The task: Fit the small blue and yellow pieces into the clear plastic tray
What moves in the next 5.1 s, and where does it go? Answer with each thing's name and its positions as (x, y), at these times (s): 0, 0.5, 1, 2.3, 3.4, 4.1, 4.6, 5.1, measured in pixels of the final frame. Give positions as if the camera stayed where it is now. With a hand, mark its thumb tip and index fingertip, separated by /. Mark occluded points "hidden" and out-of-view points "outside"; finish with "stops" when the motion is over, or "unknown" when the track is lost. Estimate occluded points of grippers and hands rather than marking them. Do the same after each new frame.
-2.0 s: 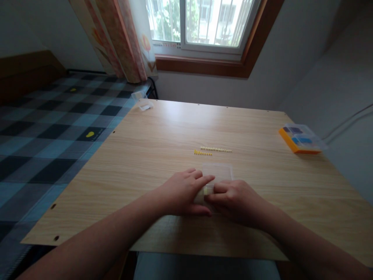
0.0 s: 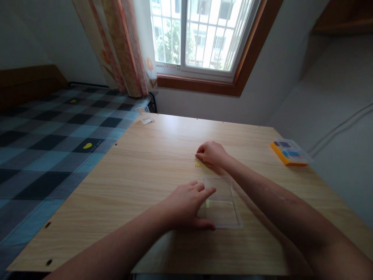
small pale yellow piece: (196, 156) (202, 155) (216, 209) (210, 203) stops
right hand: (197, 155)/(198, 156) (205, 156)/(204, 157) (220, 210)/(224, 215) (219, 209)/(216, 212) (218, 208)/(217, 211) (228, 181)/(221, 182) (206, 158)/(205, 159) (210, 162)/(208, 164)

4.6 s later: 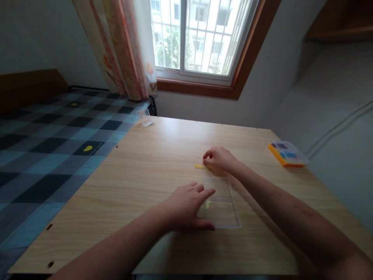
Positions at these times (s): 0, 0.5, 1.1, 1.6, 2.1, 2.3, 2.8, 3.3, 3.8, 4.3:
small pale yellow piece: (204, 162) (206, 162) (214, 208) (211, 205) (212, 206) (211, 205) stops
right hand: (206, 160)/(205, 161) (209, 163)/(207, 165) (221, 209)/(221, 215) (219, 208)/(223, 215) (219, 209)/(225, 216) (219, 208)/(225, 215) (219, 209)/(224, 215) (216, 214)/(219, 219) stops

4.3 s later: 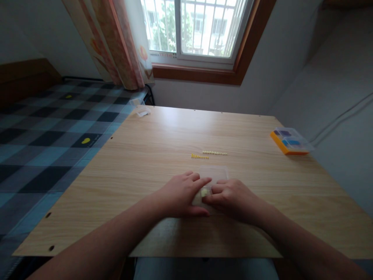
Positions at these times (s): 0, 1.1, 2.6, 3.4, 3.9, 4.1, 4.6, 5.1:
small pale yellow piece: (203, 152) (203, 152) (203, 152) (202, 152) (222, 175) (216, 197) (211, 201) (212, 201)
right hand: (209, 203)/(214, 207) (223, 141)/(220, 141) (204, 150)/(202, 150) (202, 152)/(201, 153) (221, 173)/(219, 176) (222, 197)/(224, 207) (215, 199)/(221, 203) (219, 201)/(225, 209)

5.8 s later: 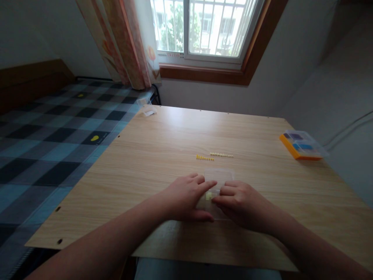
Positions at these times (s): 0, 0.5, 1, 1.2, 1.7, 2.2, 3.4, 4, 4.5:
small pale yellow piece: (211, 154) (211, 154) (211, 154) (211, 154) (211, 154) (211, 153) (225, 194) (217, 204) (213, 199)
right hand: (219, 204)/(221, 211) (220, 203)/(221, 211) (220, 203)/(221, 211) (223, 200)/(219, 205) (231, 157)/(226, 157) (212, 153)/(211, 153) (229, 194)/(226, 199) (224, 204)/(226, 212) (220, 202)/(221, 209)

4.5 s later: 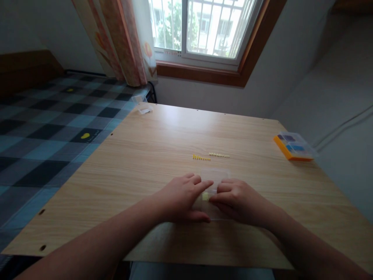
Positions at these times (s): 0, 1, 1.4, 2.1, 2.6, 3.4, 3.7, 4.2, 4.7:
small pale yellow piece: hidden hidden hidden (220, 155) (220, 155) (221, 157) (220, 159) (222, 191) (216, 198)
right hand: (216, 202)/(217, 209) (217, 202)/(221, 210) (217, 203)/(220, 211) (215, 202)/(221, 210) (238, 157)/(232, 155) (226, 160)/(221, 159) (224, 162)/(221, 160) (227, 189)/(225, 192) (222, 197)/(223, 204)

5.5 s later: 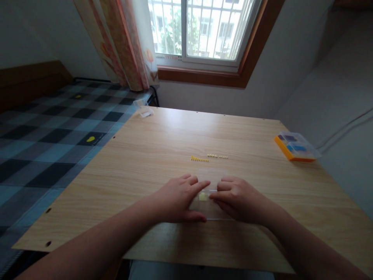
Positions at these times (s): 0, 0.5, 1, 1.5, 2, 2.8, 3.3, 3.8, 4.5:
small pale yellow piece: (220, 156) (220, 156) (220, 156) (220, 156) (220, 156) (220, 156) (220, 156) (220, 162) (210, 201)
right hand: (217, 199)/(214, 204) (217, 199)/(217, 205) (214, 199)/(217, 204) (214, 200)/(218, 206) (215, 200)/(218, 205) (233, 163)/(228, 161) (225, 161)/(220, 156) (223, 164)/(220, 164) (214, 198)/(217, 207)

